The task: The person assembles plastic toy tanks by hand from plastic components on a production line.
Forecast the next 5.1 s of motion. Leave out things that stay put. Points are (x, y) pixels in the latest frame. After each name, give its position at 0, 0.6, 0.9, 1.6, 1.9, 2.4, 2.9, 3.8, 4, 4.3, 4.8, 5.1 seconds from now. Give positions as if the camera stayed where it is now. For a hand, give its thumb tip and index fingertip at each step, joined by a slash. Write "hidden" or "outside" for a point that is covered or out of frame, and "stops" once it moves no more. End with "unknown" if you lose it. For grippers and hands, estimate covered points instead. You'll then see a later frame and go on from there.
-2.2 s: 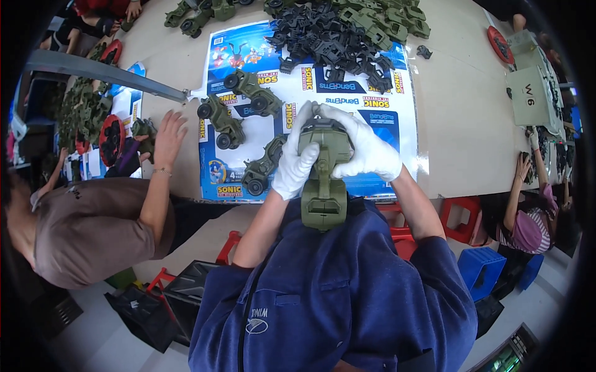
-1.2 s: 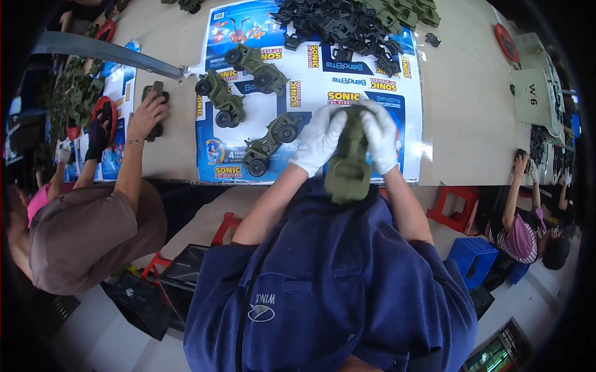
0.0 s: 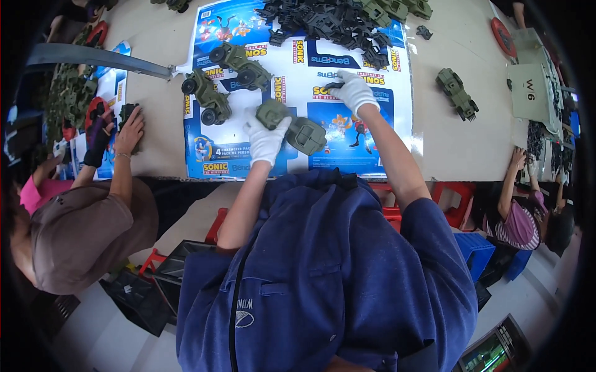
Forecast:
green toy vehicle: (291, 126) (300, 118) (314, 161) (314, 159) (324, 148) (308, 152) (307, 153) (469, 119) (469, 119) (469, 119) (469, 119) hidden
green toy vehicle: (207, 96) (207, 96) (207, 96) (207, 96) (207, 96) (207, 96) (207, 96) (251, 131) (250, 132) (257, 134) (280, 136) (287, 137)
small black plastic part: (333, 86) (347, 108) (342, 102) (342, 111) (337, 91) (313, 99) (309, 101) hidden hidden hidden hidden hidden
left hand: (289, 123)/(246, 114) (300, 114)/(280, 86) (318, 155)/(310, 113) (323, 154)/(312, 116) (311, 123)/(299, 88) (304, 111)/(308, 95) (298, 104)/(303, 99) (243, 133)/(245, 128) (258, 128)/(225, 119) (253, 139)/(230, 138) (278, 151)/(276, 117) (292, 136)/(276, 106)
right hand: (333, 87)/(343, 73) (349, 117)/(352, 95) (358, 111)/(338, 93) (352, 128)/(339, 99) (331, 148)/(335, 84) (314, 123)/(322, 90) (312, 116)/(313, 92) (361, 59)/(366, 52) (350, 88)/(345, 79) (358, 110)/(355, 90) (354, 110)/(348, 93) (356, 111)/(353, 91)

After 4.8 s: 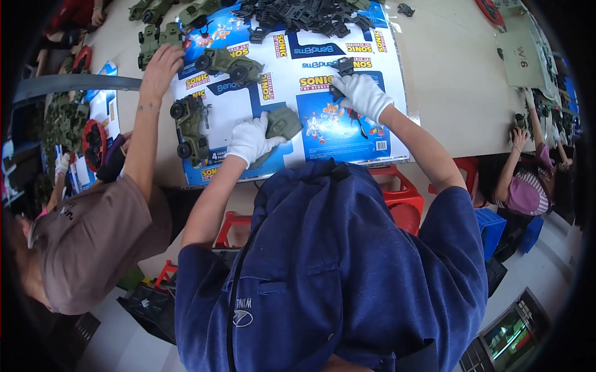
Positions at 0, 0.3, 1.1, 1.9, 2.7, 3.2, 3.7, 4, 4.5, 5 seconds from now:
green toy vehicle: (273, 132) (279, 131) (300, 147) (313, 147) (322, 145) (465, 43) stops
green toy vehicle: (230, 65) (230, 65) (230, 65) (230, 65) (230, 65) (230, 65) (233, 66) (241, 80) (239, 109) (274, 129)
green toy vehicle with black fittings: (191, 128) (191, 128) (191, 128) (191, 128) (191, 128) (230, 119) (352, 98) (349, 93) (480, 71) (480, 71)
small black plastic part: (337, 90) (341, 89) (329, 97) (313, 89) hidden hidden hidden hidden hidden hidden
small black plastic part: (344, 65) (344, 65) (344, 65) (344, 65) (344, 65) (344, 65) (344, 65) (344, 65) (344, 65) (319, 72)
left hand: (275, 148)/(269, 114) (287, 131)/(267, 103) (312, 144)/(298, 107) (310, 106)/(300, 82) (307, 95)/(301, 93) (235, 143)/(219, 127) (229, 54)/(220, 67) (243, 77)/(239, 71) (254, 100)/(217, 94) (290, 134)/(274, 92)
right hand: (347, 97)/(338, 81) (349, 99)/(343, 79) (349, 109)/(327, 88) (321, 141)/(320, 77) (328, 95)/(326, 93) (343, 94)/(350, 82) (437, 80)/(440, 82) (332, 114)/(373, 85) (373, 56)/(388, 48) (327, 86)/(323, 69)

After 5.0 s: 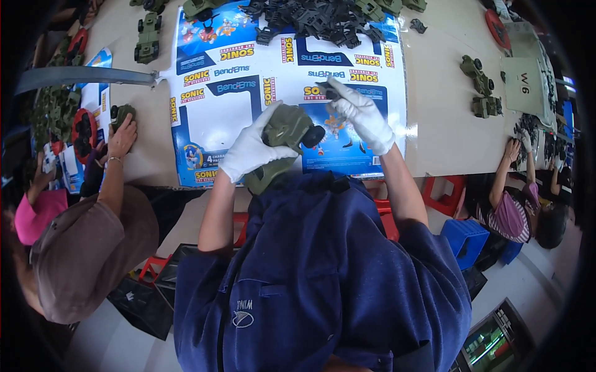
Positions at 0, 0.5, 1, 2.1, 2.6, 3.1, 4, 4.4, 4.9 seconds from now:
green toy vehicle: (279, 147) (298, 159) (318, 144) (480, 83) stops
green toy vehicle: (205, 6) (205, 6) (205, 6) (205, 6) (219, 1) (263, 126) (274, 145) (262, 142) (241, 136)
small black plastic part: (330, 90) (332, 110) (333, 90) hidden hidden hidden hidden hidden hidden
small black plastic part: hidden hidden hidden hidden hidden hidden (307, 78) (300, 86) (306, 94)
left hand: (292, 148)/(278, 102) (315, 154)/(297, 108) (323, 132)/(304, 96) (240, 52)/(232, 49) (211, 28)/(204, 15) (248, 127)/(271, 120) (292, 141)/(250, 115) (264, 129)/(240, 124) (257, 150)/(255, 111)
right hand: (334, 101)/(330, 82) (346, 123)/(327, 101) (328, 145)/(332, 82) (413, 117)/(420, 119) (355, 100)/(372, 90) (300, 50)/(306, 22) (317, 90)/(319, 79) (329, 97)/(329, 86) (303, 104)/(299, 101)

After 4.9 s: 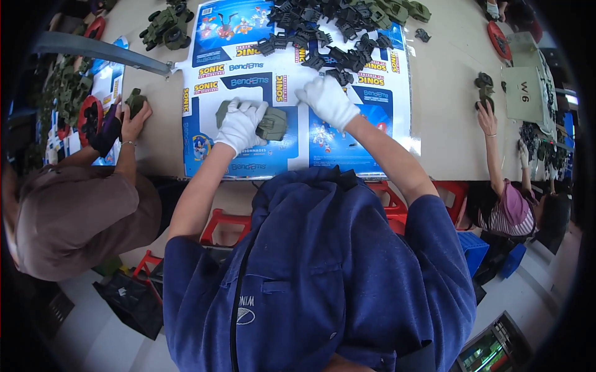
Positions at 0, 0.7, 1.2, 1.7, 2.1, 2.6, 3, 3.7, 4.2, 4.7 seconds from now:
green toy vehicle: (252, 121) (272, 134) (305, 152) (306, 152) (325, 150) (322, 152) (382, 114) (471, 97) stops
green toy vehicle: hidden hidden hidden hidden hidden hidden outside (250, 43) (270, 128) (274, 122)
small black plastic part: (316, 90) (323, 101) (336, 105) (333, 106) (333, 91) (326, 104) hidden hidden hidden hidden
small black plastic part: hidden hidden hidden hidden hidden hidden (338, 75) (351, 85) (331, 110) (334, 111)
left hand: (264, 143)/(265, 105) (277, 133)/(262, 103) (315, 145)/(299, 106) (315, 144)/(298, 104) (325, 113)/(312, 80) (316, 106)/(320, 98) (291, 74)/(281, 69) (244, 68)/(227, 53) (250, 134)/(228, 120) (261, 134)/(250, 119)
right hand: (312, 100)/(309, 97) (328, 111)/(324, 95) (350, 115)/(331, 97) (343, 128)/(331, 95) (333, 143)/(336, 82) (325, 124)/(334, 94) (412, 107)/(411, 105) (345, 93)/(354, 85) (338, 111)/(337, 109) (348, 103)/(348, 95)

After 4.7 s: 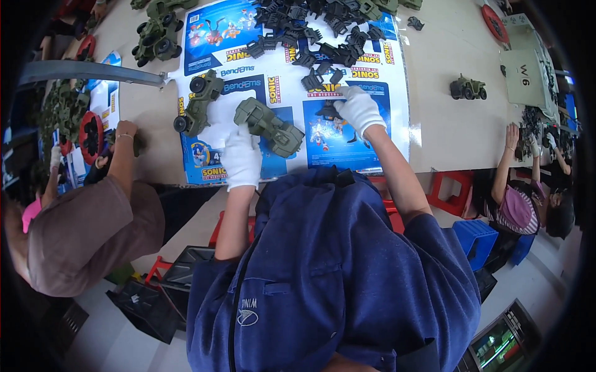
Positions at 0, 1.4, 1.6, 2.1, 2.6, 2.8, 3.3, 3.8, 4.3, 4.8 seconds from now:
green toy vehicle: (269, 126) (307, 149) (309, 150) (315, 141) (322, 162) (317, 163) (314, 159) (382, 112) (466, 91) (466, 91)
green toy vehicle: (198, 103) (198, 103) (198, 103) (198, 103) (198, 103) (198, 103) (198, 103) (198, 103) (229, 110) (262, 132)
small black plastic part: (329, 110) (338, 104) (337, 105) (333, 92) (326, 102) (324, 110) hidden hidden hidden hidden
left hand: (258, 140)/(245, 126) (313, 147)/(293, 105) (315, 149)/(294, 106) (324, 140)/(294, 102) (317, 114)/(317, 97) (312, 114)/(318, 107) (299, 113)/(314, 105) (264, 99)/(252, 89) (241, 115)/(222, 106) (261, 140)/(255, 113)
right hand: (342, 101)/(341, 93) (354, 110)/(333, 94) (355, 114)/(333, 95) (333, 136)/(335, 86) (319, 141)/(336, 92) (321, 137)/(334, 101) (315, 135)/(328, 102) (405, 101)/(415, 103) (335, 80)/(333, 70) (335, 86)/(333, 74)

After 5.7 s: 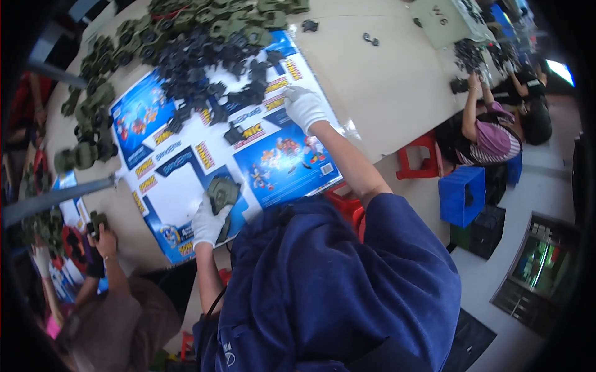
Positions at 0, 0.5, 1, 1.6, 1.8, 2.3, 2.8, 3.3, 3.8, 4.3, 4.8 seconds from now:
green toy vehicle: (222, 205) (226, 199) (228, 196) (232, 196) (233, 196) (226, 195) (231, 208) (245, 218) (242, 206) (247, 220) (243, 213)
small black plastic part: (234, 135) (230, 129) (292, 114) (294, 132) (293, 131) (277, 148) (269, 136) (264, 162) (247, 150) (234, 169) (232, 165)
left hand: (228, 207)/(202, 192) (233, 199)/(212, 190) (235, 198)/(211, 181) (241, 191)/(216, 177) (241, 189)/(220, 174) (237, 187)/(219, 165) (243, 201)/(230, 172) (260, 207)/(248, 179) (258, 191)/(243, 167) (234, 177)/(235, 148) (225, 171)/(239, 156)
right hand: (289, 96)/(288, 92) (234, 154)/(225, 131) (301, 118)/(292, 110) (302, 132)/(295, 121) (294, 135)/(302, 115) (287, 155)/(277, 141) (276, 144)/(268, 128) (279, 164)/(261, 148) (268, 176)/(248, 137) (256, 201)/(243, 144) (246, 186)/(244, 151)

